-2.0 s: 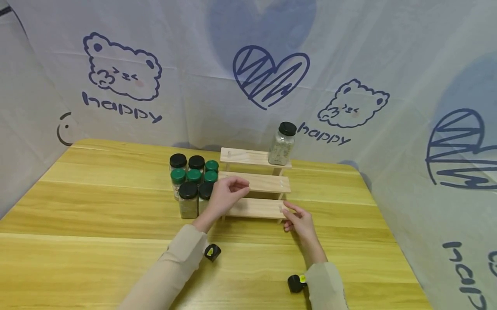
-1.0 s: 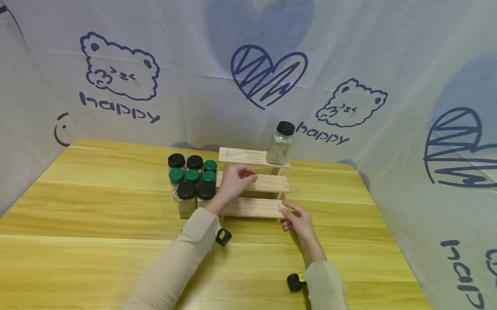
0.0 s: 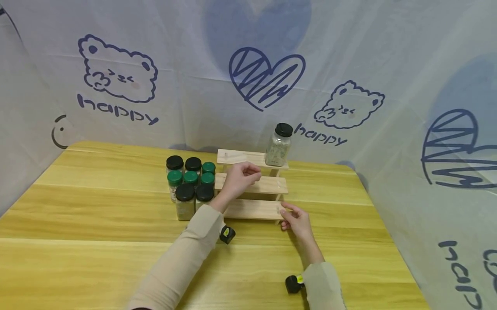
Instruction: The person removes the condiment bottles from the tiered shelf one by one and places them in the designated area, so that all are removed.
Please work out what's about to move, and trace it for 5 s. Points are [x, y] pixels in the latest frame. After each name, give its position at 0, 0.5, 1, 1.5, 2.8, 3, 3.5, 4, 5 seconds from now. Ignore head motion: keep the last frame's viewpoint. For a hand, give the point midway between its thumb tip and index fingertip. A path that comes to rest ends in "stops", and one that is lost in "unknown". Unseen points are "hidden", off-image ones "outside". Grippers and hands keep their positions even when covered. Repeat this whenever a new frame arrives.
left hand: [260, 171] [265, 168] [268, 157] [269, 143] [278, 136] [278, 137] [278, 138] [277, 139] [273, 140]

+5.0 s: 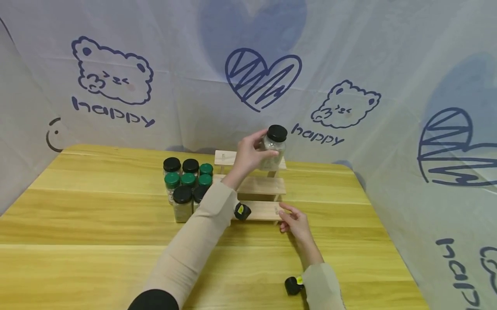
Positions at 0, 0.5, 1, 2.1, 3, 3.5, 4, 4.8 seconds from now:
glass spice jar with black lid: [273, 149] [268, 157] [261, 167] [249, 189] [238, 203] [228, 209] [216, 212] [197, 220]
left hand: [271, 141] [266, 150] [259, 159] [247, 180] [236, 195] [227, 201] [215, 205] [198, 213]

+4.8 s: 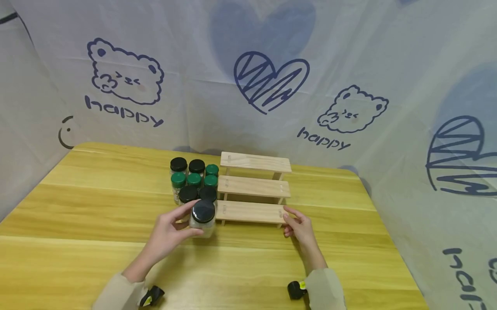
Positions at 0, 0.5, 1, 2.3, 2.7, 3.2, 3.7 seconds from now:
glass spice jar with black lid: [203, 219] [187, 222] [174, 224] [166, 202] stops
left hand: [203, 212] [188, 214] [176, 217] [168, 194] stops

